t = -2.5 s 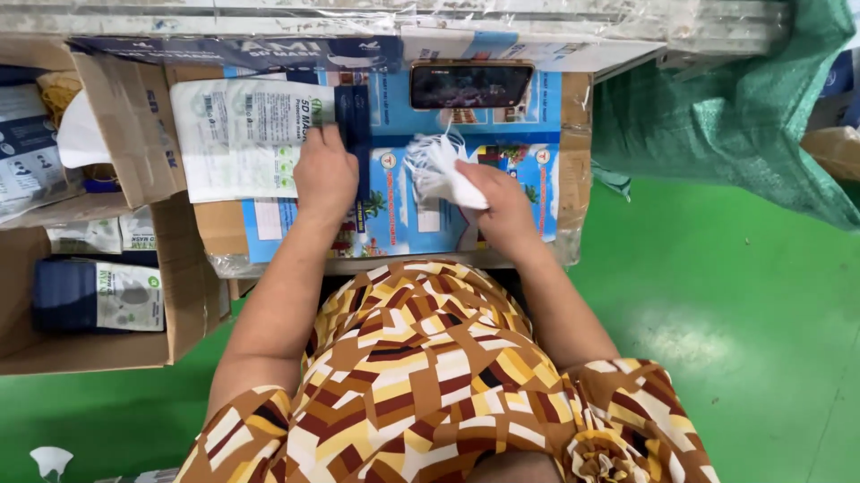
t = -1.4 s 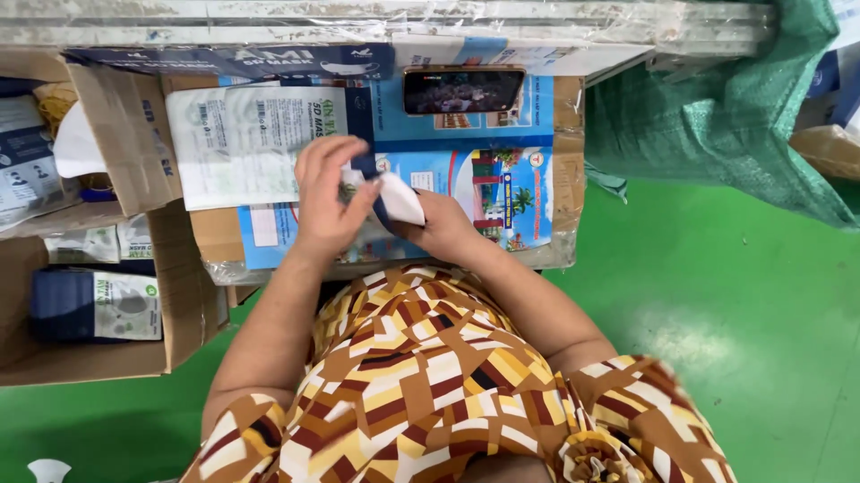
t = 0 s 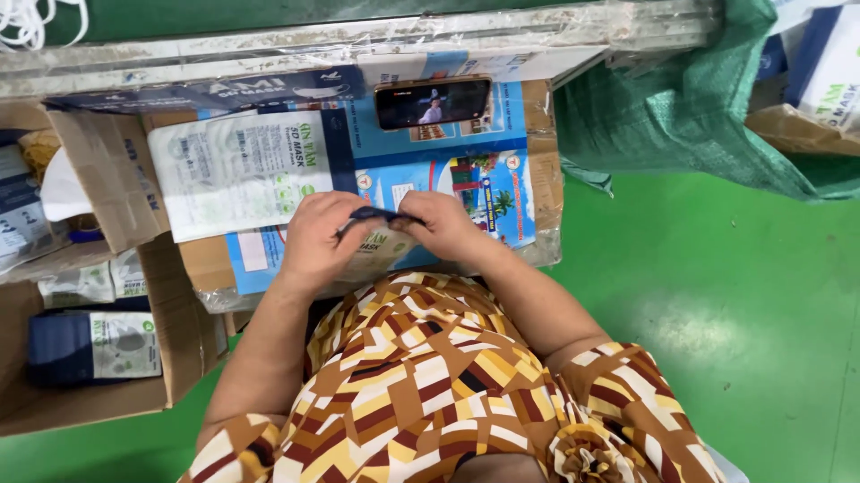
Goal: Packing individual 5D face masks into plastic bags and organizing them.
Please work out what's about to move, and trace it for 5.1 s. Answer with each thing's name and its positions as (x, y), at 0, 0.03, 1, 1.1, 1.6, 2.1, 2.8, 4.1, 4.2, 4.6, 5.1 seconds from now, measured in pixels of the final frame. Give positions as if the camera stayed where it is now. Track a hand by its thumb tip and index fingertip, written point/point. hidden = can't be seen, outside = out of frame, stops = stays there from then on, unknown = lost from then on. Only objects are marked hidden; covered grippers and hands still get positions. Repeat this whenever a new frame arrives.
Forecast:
bunch of white masks: hidden hidden hidden (274, 77) (390, 224) (396, 208) (398, 208) (414, 196) (405, 197) (411, 176) (393, 203)
white and navy mask bag: (253, 170) (253, 170) (253, 170) (253, 170) (253, 170) (253, 170) (253, 170) (261, 156) (253, 158) (325, 161) (357, 241)
right hand: (394, 229)/(400, 224) (394, 231)/(401, 225) (491, 186)/(487, 167) (460, 196)/(462, 153) (404, 243)/(402, 189) (399, 236)/(410, 186) (398, 236)/(405, 184) (426, 214)/(413, 189) (416, 218)/(408, 196) (398, 180)/(407, 167) (392, 230)/(383, 212)

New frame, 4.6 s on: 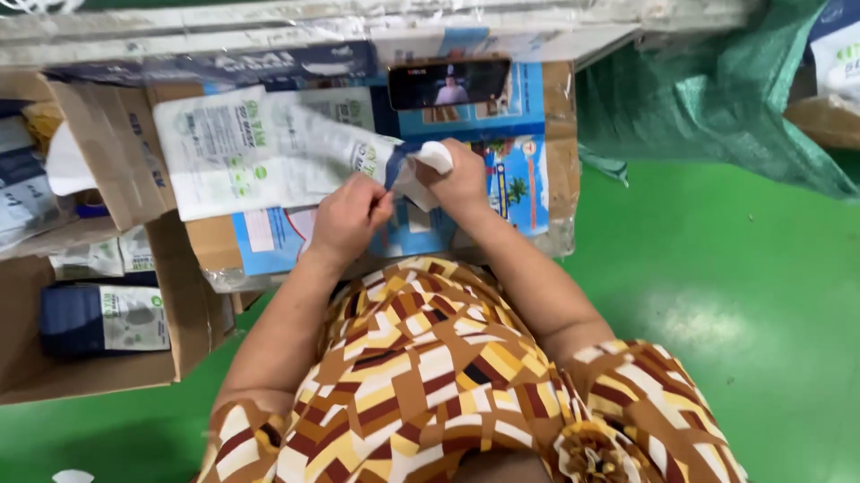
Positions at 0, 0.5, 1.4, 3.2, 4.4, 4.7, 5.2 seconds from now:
bunch of white masks: (427, 169) (408, 196) hidden hidden hidden hidden hidden
bunch of white masks: hidden hidden hidden outside (397, 209) (401, 208) (454, 183)
white and navy mask bag: (343, 154) (373, 238) (399, 239) hidden hidden hidden hidden
left hand: (386, 195)/(374, 195) (377, 183)/(370, 176) (396, 209)/(394, 200) outside (385, 217)/(388, 164) (392, 219)/(394, 176) (302, 158)/(283, 143)
right hand: (414, 172)/(423, 160) (405, 224)/(397, 205) (405, 217)/(400, 206) (441, 190)/(441, 183) (395, 229)/(394, 187) (397, 229)/(392, 198) (466, 197)/(468, 171)

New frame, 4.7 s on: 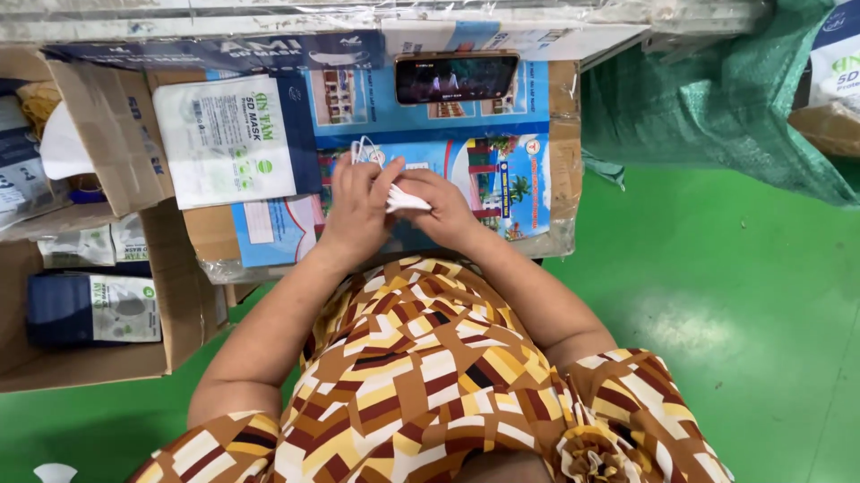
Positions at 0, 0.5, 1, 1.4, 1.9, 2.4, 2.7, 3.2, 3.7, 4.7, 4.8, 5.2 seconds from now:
bunch of white masks: (404, 199) (458, 174) (401, 198) (426, 177) (402, 191) hidden hidden hidden hidden hidden hidden hidden
bunch of white masks: hidden hidden hidden hidden hidden hidden hidden hidden outside (412, 193) (409, 192) (544, 272)
white and navy mask bag: (238, 140) (217, 145) (219, 136) (337, 158) (361, 234) (382, 225) (388, 239) (506, 95) hidden hidden hidden hidden
left hand: (395, 209)/(399, 165) (302, 146)/(283, 129) (290, 134)/(285, 142) (390, 193)/(378, 192) (367, 173)/(363, 172) (377, 184)/(369, 175) (397, 209)/(395, 197) (316, 94)/(295, 65) outside (396, 216)/(403, 156) (403, 199)/(408, 148) (311, 148)/(294, 111)
right hand: (399, 220)/(395, 188) (470, 189)/(473, 162) (422, 218)/(408, 192) (414, 180)/(418, 161) (404, 223)/(394, 205) (399, 215)/(400, 187) (406, 208)/(405, 200) (568, 147)/(571, 129) (552, 151)/(546, 143) (407, 216)/(415, 156) (402, 211)/(402, 173) (465, 197)/(446, 189)

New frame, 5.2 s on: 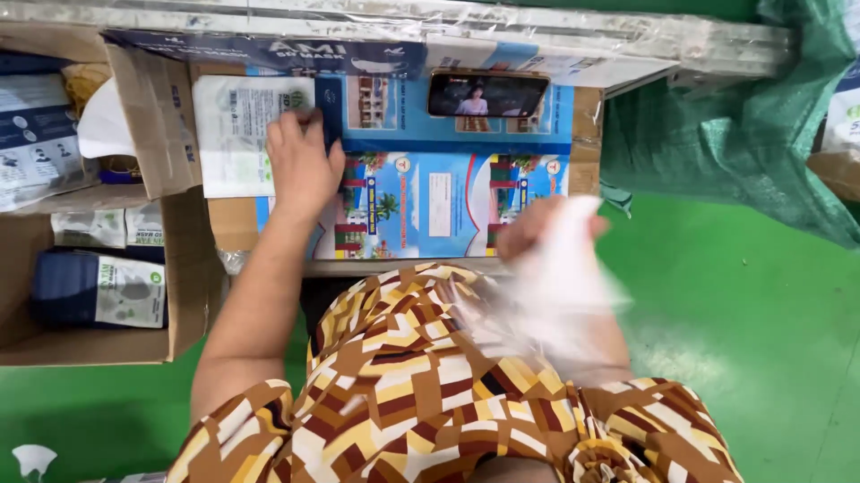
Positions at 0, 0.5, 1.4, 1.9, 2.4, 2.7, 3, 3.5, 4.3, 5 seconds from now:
bunch of white masks: (558, 288) (441, 190) (439, 202) hidden hidden hidden hidden hidden hidden hidden
white and navy mask bag: (259, 134) (262, 142) (406, 199) (402, 212) (419, 238) (427, 240) (442, 182) hidden hidden hidden
left hand: (338, 148)/(325, 110) (312, 124)/(299, 121) (416, 183)/(411, 161) (408, 186)/(408, 185) (416, 208)/(416, 196) (419, 217)/(408, 212) (382, 172)/(375, 145) outside (400, 215)/(394, 141) (413, 210)/(428, 163)
right hand: (485, 208)/(467, 199) (460, 215)/(447, 195) (423, 225)/(419, 210) (424, 233)/(422, 215) (439, 227)/(436, 200) (430, 219)/(428, 209) (518, 187)/(519, 179) (663, 149)/(651, 141) (429, 208)/(450, 155) (426, 214)/(423, 182)

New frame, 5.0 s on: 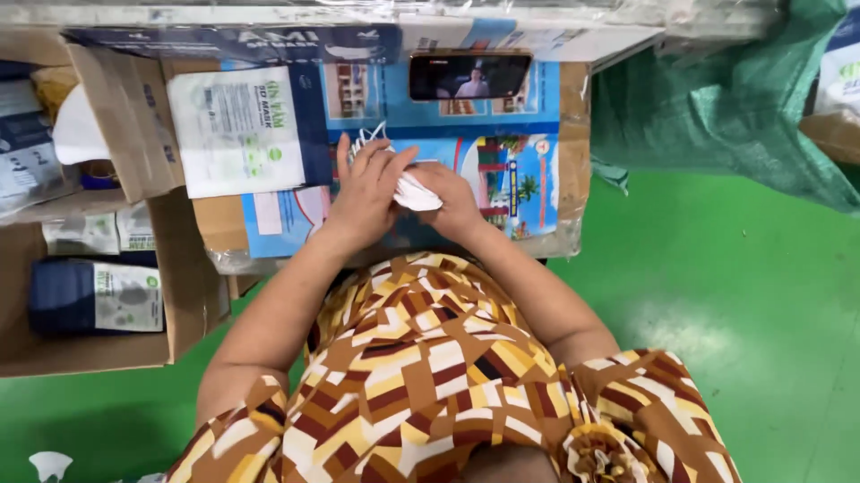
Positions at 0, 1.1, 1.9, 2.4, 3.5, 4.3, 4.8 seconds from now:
bunch of white masks: (414, 190) (415, 167) (418, 182) hidden hidden hidden hidden
white and navy mask bag: (250, 131) (240, 139) (366, 181) (385, 223) (661, 34) hidden hidden
left hand: (400, 205)/(411, 156) (303, 122)/(291, 124) (395, 187)/(379, 166) (392, 187)/(391, 182) (369, 169)/(362, 143) (408, 201)/(403, 186) (409, 207)/(404, 193)
right hand: (414, 208)/(408, 175) (442, 193)/(418, 171) (406, 207)/(403, 197) (409, 229)/(401, 216) (695, 94)/(676, 83) (398, 215)/(336, 174) (377, 261)/(334, 209)

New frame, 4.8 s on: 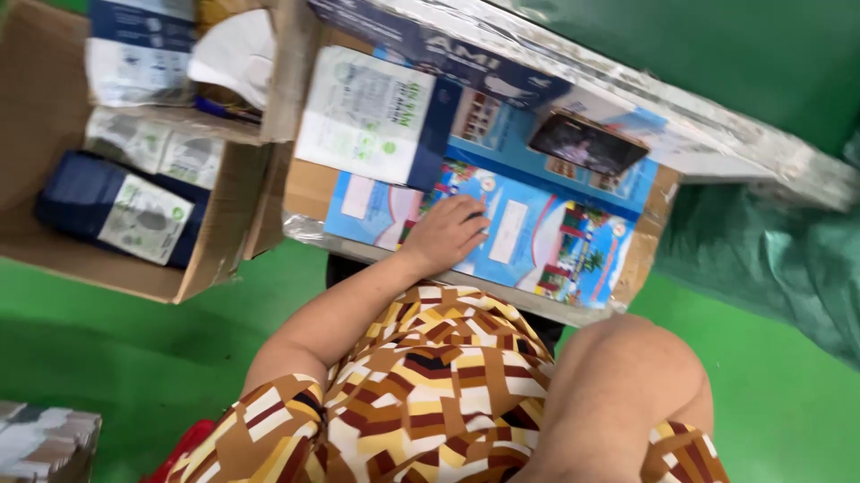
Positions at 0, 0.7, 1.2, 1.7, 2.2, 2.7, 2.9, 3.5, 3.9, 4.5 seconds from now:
bunch of white masks: hidden hidden hidden hidden (477, 193) (473, 208) (480, 210) (618, 297) (490, 200) (466, 210)
white and navy mask bag: (378, 119) (359, 108) (365, 108) (365, 108) (365, 108) (365, 108) (365, 108) (357, 107) (352, 107) (444, 149)
stack of empty mask bags: (378, 123) (360, 113) (372, 110) stops
left hand: (482, 237)/(483, 223) (316, 159)/(296, 136) unknown
right hand: (500, 290)/(465, 226) (465, 240)/(472, 197) (472, 228)/(479, 205) (480, 219)/(484, 196) (490, 217)/(499, 197) (461, 230)/(494, 187) (465, 224)/(498, 187) (537, 239)/(528, 228) (489, 230)/(493, 196) (472, 205)/(485, 186)

